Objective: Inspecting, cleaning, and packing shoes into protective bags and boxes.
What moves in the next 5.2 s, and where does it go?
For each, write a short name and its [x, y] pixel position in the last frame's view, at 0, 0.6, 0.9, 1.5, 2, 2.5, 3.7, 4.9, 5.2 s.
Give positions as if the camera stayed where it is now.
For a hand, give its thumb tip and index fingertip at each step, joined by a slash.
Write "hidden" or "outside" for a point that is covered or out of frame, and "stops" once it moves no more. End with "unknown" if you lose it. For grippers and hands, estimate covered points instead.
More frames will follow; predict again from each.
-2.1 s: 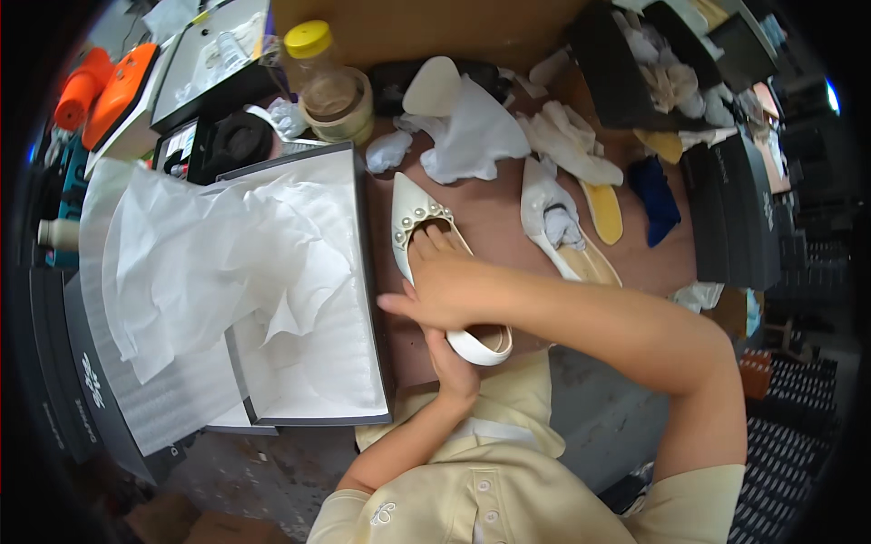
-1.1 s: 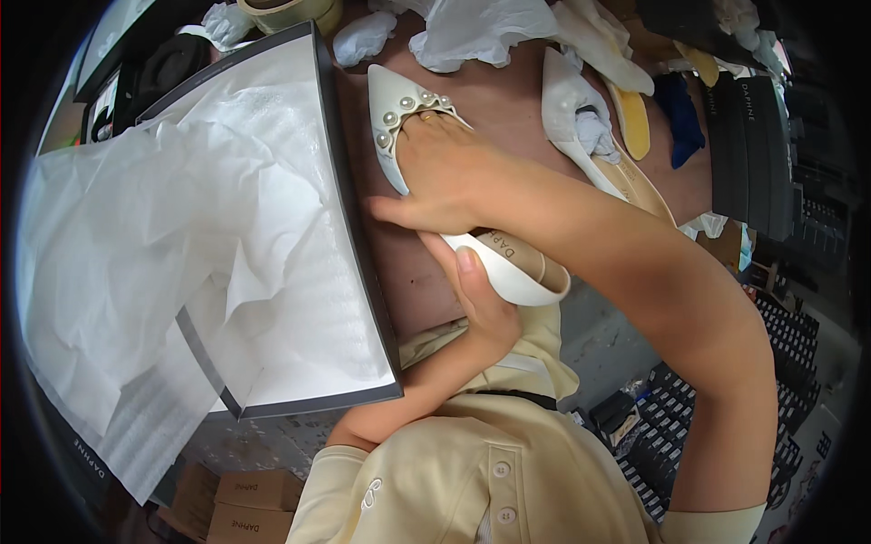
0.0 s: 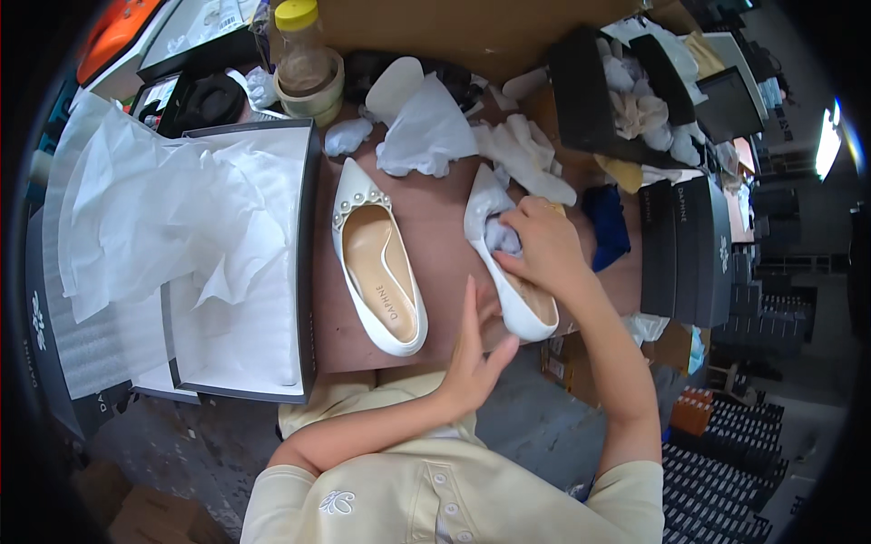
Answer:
white pearl-trimmed high-heel shoe: [377, 261] [377, 261] [377, 261] [377, 261] [377, 261] [377, 261] [377, 261] [377, 261] [363, 249]
white pearl-trimmed high-heel shoe: [508, 258] [480, 287] [483, 295] [486, 304] [484, 277] [492, 270] [493, 274] [514, 321] [498, 344]
sheer white toe wrap: [485, 204] [481, 233] [486, 230] [453, 179] [500, 104] stops
white card toe insert: hidden hidden hidden [492, 276] [510, 195] [524, 111] [516, 107] hidden hidden
crumpled paper ball: [502, 237] [415, 192] stops
left hand: [511, 337]/[470, 284] [467, 318]/[473, 287] [469, 342]/[466, 292] [472, 343]/[475, 304] [497, 311]/[465, 265] [516, 317]/[461, 267] [528, 346]/[475, 290] [363, 353]/[347, 314] [363, 266]/[375, 249]
right hand: [503, 251]/[510, 223] [505, 239]/[505, 224] [500, 251]/[505, 229] [529, 112]/[548, 101] [475, 267]/[482, 254] [518, 263]/[524, 220] [438, 269]/[462, 240] [547, 405]/[567, 329] [555, 431]/[560, 338]

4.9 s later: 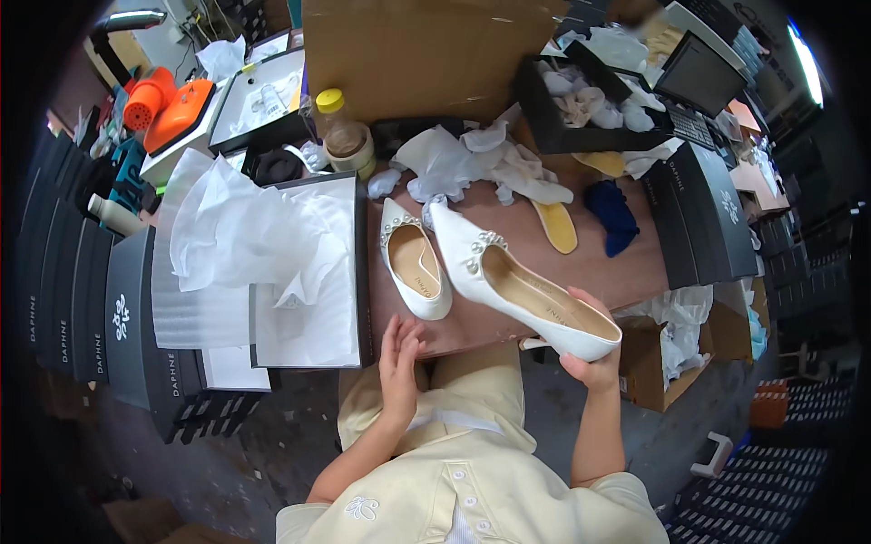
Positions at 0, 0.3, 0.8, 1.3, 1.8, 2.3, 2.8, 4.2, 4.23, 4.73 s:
white pearl-trimmed high-heel shoe: [412, 258] [403, 253] [448, 319] [443, 326] [443, 285] [444, 339] [419, 320] [433, 321] [434, 322] [426, 320]
white pearl-trimmed high-heel shoe: [524, 290] [513, 309] [536, 286] [525, 313] [502, 347] [502, 325] [499, 298] [506, 292] [509, 295] [497, 302]
left hand: [411, 340]/[399, 315] [407, 270]/[417, 263] [465, 344]/[430, 303] [464, 360]/[433, 312] [458, 361]/[445, 331] [436, 354]/[438, 329] [424, 335]/[458, 352] [445, 330]/[477, 335] [444, 329]/[477, 333] [434, 327]/[462, 331]
right hand: [564, 357]/[572, 291] [575, 379]/[569, 301] [590, 357]/[590, 290] [579, 395]/[584, 309] [571, 410]/[565, 330] [567, 389]/[558, 316] [568, 342]/[518, 344] [563, 340]/[523, 349] [562, 340]/[522, 348] [552, 342]/[508, 348]

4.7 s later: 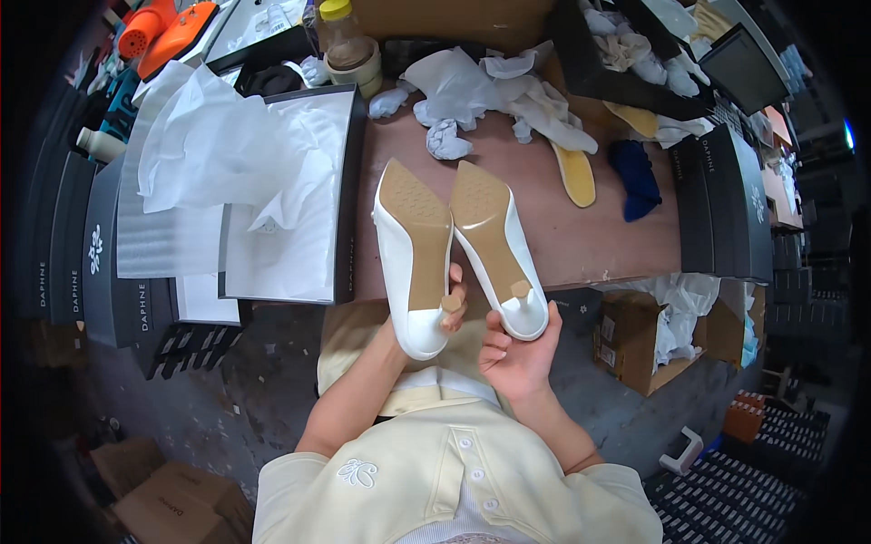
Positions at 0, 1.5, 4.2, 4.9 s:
white pearl-trimmed high-heel shoe: [414, 258] [423, 207] [432, 213] [432, 212]
white pearl-trimmed high-heel shoe: [498, 249] [517, 216] [519, 223] [519, 224]
white card toe insert: [431, 72] [431, 72] [428, 207] [423, 197]
left hand: [423, 268]/[455, 276] [417, 260]/[400, 227] [418, 236]/[407, 210] [409, 229]/[400, 215]
right hand: [554, 303]/[503, 303] [543, 284]/[559, 234] [538, 230]/[518, 212] [525, 221]/[510, 210]

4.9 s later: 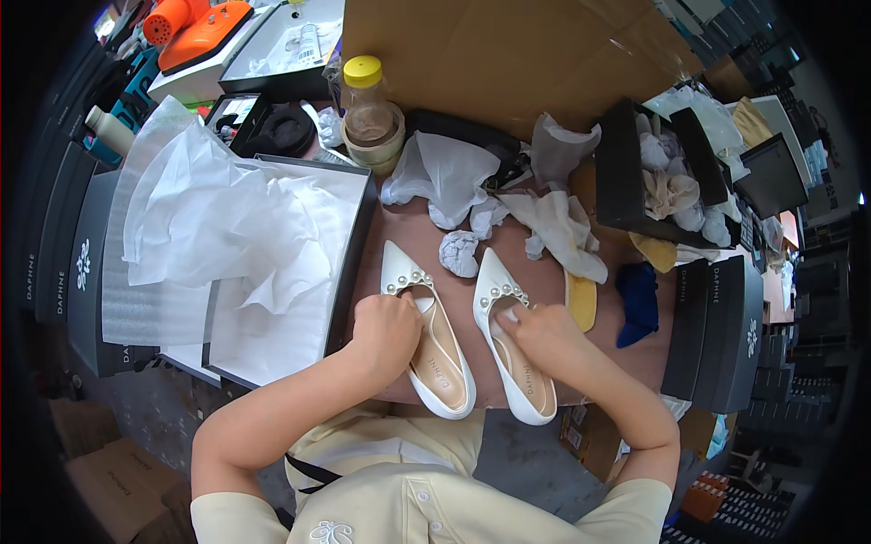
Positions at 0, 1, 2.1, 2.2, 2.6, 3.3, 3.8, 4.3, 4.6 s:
white pearl-trimmed high-heel shoe: [429, 333] [415, 347] stops
white pearl-trimmed high-heel shoe: [513, 337] [506, 338] [522, 365] [520, 359] [510, 343] [513, 348] [502, 345] [517, 351] [514, 354]
sheer white toe wrap: [442, 174] [461, 191] [530, 313] [527, 303] [523, 277] [526, 293] [517, 283] [510, 275] [510, 278]
white card toe insert: [501, 316] [509, 314] [528, 342] [528, 334] [521, 318] [517, 314] hidden hidden hidden
left hand: [402, 329]/[395, 312] [443, 164]/[480, 148] [483, 295]/[471, 283] [484, 274]/[471, 266] [483, 254]/[471, 242] [502, 281]/[491, 272] [490, 341]/[493, 330] [497, 311]/[505, 288] [507, 306]/[514, 293]
right hand: [519, 341]/[508, 327] [486, 425]/[515, 383] [505, 429]/[538, 424] [503, 427]/[535, 422] [489, 409]/[520, 398] [552, 301]/[557, 290] [515, 318]/[507, 303] [519, 309]/[530, 293] [512, 268]/[512, 245]

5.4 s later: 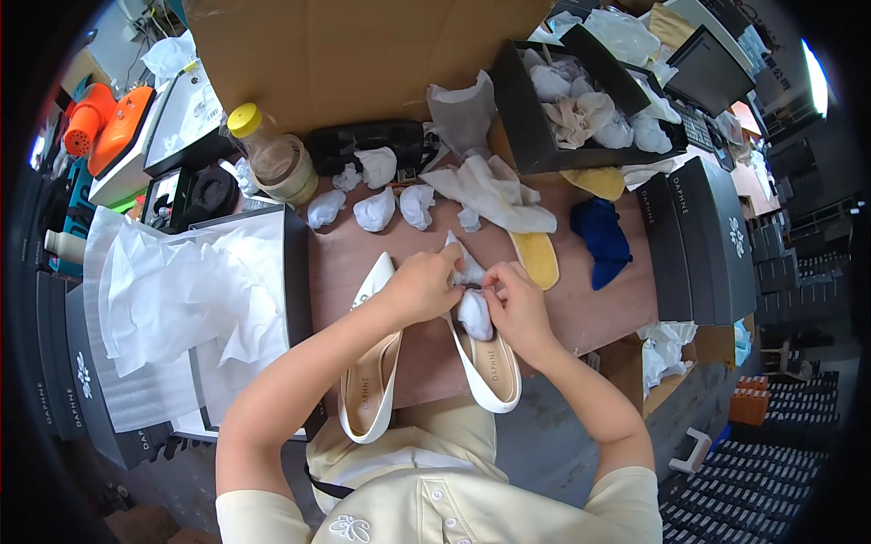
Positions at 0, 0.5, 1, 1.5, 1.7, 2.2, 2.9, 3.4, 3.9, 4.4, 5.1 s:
white pearl-trimmed high-heel shoe: [370, 360] [370, 360] [370, 360] [370, 360] [370, 360] [370, 360] [486, 418] [408, 346] [410, 353] [410, 353] [417, 369]
white pearl-trimmed high-heel shoe: [480, 333] [485, 327] [488, 326] [483, 326] [483, 326] [493, 301] [514, 280] stops
sheer white toe wrap: [461, 114] [461, 114] [461, 114] [449, 112] [417, 115] [320, 250] [388, 258] [383, 270] [387, 276] [404, 285] [421, 305]
sheer white toe wrap: [464, 261] [472, 261] [469, 258] [468, 275] [468, 275] [482, 249] [492, 233] stops
white card toe insert: [379, 321] [379, 321] [379, 321] [379, 321] [379, 321] [412, 348] [467, 389] [408, 322] [413, 328] [413, 328] hidden
crumpled paper ball: [475, 314] [480, 332] [487, 282] [476, 299] [476, 299] [489, 272] [502, 252] stops
left hand: [458, 291]/[457, 266] [458, 300]/[457, 274] [469, 302]/[465, 276] [423, 219]/[411, 163] [382, 153]/[373, 100] [227, 176]/[246, 193] [325, 203]/[327, 215] [335, 266]/[335, 257] [346, 284]/[340, 274] [350, 306]/[350, 290] [422, 364]/[423, 342]
right hand: [488, 296]/[489, 287] [486, 348]/[483, 315] [486, 298]/[489, 268] [469, 112]/[461, 80] [412, 152]/[403, 131] [501, 380]/[524, 349] [506, 494]/[526, 470] [408, 426]/[429, 414] [441, 267]/[466, 258] [460, 295]/[462, 284] [440, 330]/[441, 311]

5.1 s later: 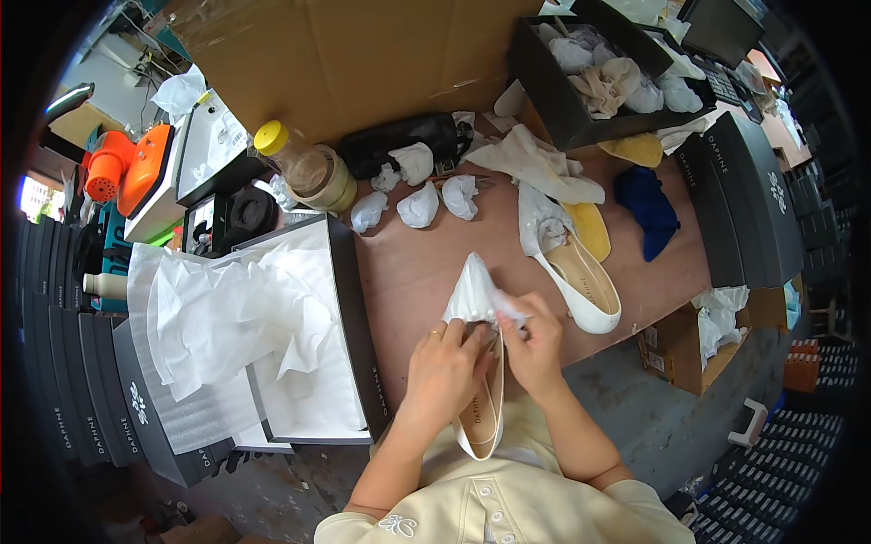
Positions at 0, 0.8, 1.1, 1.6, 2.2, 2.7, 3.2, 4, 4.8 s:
white pearl-trimmed high-heel shoe: [478, 360] [477, 351] [481, 348] [480, 347] [482, 350] [480, 344] [467, 326] [559, 369] [482, 343]
sheer white toe wrap: [476, 295] [459, 290] [468, 296] [463, 294] [461, 293] [457, 292] [445, 280] [498, 312] hidden
crumpled paper ball: [460, 196] [460, 196] [451, 189] [485, 355] [474, 320] [470, 315] [461, 306] hidden hidden
white protective shoe bag: [234, 316] [234, 316] [234, 316] [234, 316] [234, 316] [234, 316] [229, 313] [336, 236] [477, 304]
left hand: [482, 355]/[481, 332] [452, 329]/[440, 314] [455, 324]/[443, 306] [454, 322]/[441, 305] [464, 331]/[448, 316] [461, 319]/[442, 299] [165, 286]/[169, 250] [436, 179]/[423, 162] [478, 488]/[521, 487]
right hand: [497, 319]/[497, 300] [481, 317]/[488, 296] [465, 204]/[449, 184] [490, 344]/[490, 324] [476, 314]/[476, 283] [494, 423]/[501, 380] [472, 393]/[475, 343] [669, 417]/[624, 403] [561, 416]/[526, 383]

